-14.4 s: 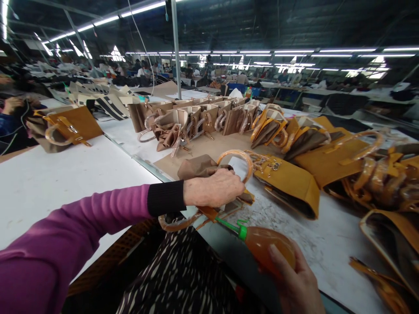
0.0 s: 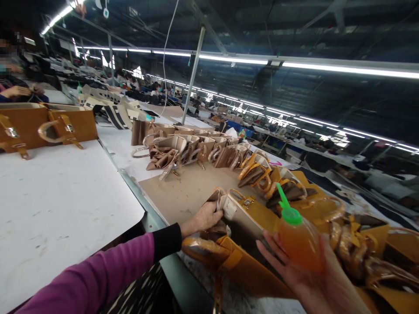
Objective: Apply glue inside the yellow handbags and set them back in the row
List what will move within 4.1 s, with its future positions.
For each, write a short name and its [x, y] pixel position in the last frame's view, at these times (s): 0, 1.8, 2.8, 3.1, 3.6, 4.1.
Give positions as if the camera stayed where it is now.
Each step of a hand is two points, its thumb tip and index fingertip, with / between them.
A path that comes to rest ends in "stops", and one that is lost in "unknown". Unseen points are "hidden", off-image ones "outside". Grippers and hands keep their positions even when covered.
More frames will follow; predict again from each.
glue bottle with green nozzle: [299, 240] [325, 292] [320, 292] [316, 293] [316, 294] [311, 297]
yellow handbag with brown lining: [244, 249] [199, 262] [197, 265] stops
right hand: [321, 227]/[290, 225] [319, 293]/[337, 276] [312, 301]/[333, 277] [308, 304]/[330, 279] [309, 301]/[328, 279] [307, 300]/[320, 279]

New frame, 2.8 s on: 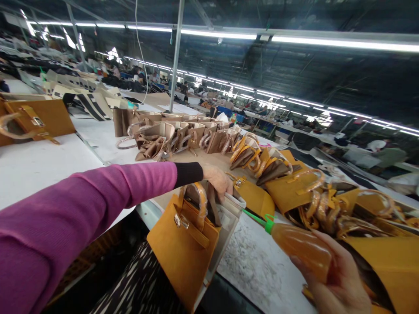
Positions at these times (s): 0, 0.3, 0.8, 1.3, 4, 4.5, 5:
glue bottle with green nozzle: [300, 248] [297, 249] [297, 250] [293, 253] [274, 253] [251, 233] [249, 233]
yellow handbag with brown lining: [192, 242] [192, 242] [191, 242] [190, 240] [205, 199] [197, 205] [190, 212]
left hand: [219, 204]/[227, 202] [217, 203]/[226, 202] [220, 204]/[225, 204] [222, 202]/[222, 204] [224, 187]/[229, 192] unknown
right hand: [293, 256]/[311, 235] [290, 258]/[309, 237] [290, 256]/[307, 237] [289, 256]/[301, 238] [277, 254]/[277, 244] [247, 232]/[258, 224] [244, 232]/[255, 223]

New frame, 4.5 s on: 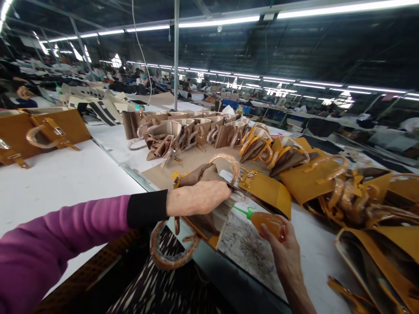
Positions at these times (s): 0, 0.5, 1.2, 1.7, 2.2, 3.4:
glue bottle with green nozzle: [267, 224] [264, 224] [263, 234] [263, 242] [260, 255] [257, 277]
yellow handbag with brown lining: [209, 199] [203, 205] [198, 216] [197, 218] [195, 220] hidden
right hand: [263, 223]/[274, 216] [260, 224]/[270, 214] [263, 231]/[268, 223] [263, 239]/[266, 230] [261, 253]/[262, 239] [259, 271]/[260, 256]

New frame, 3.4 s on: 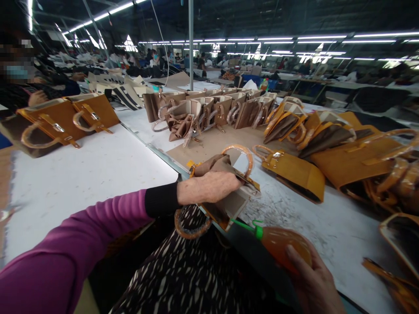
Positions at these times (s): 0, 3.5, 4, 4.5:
glue bottle with green nozzle: [283, 248] hidden hidden [412, 198]

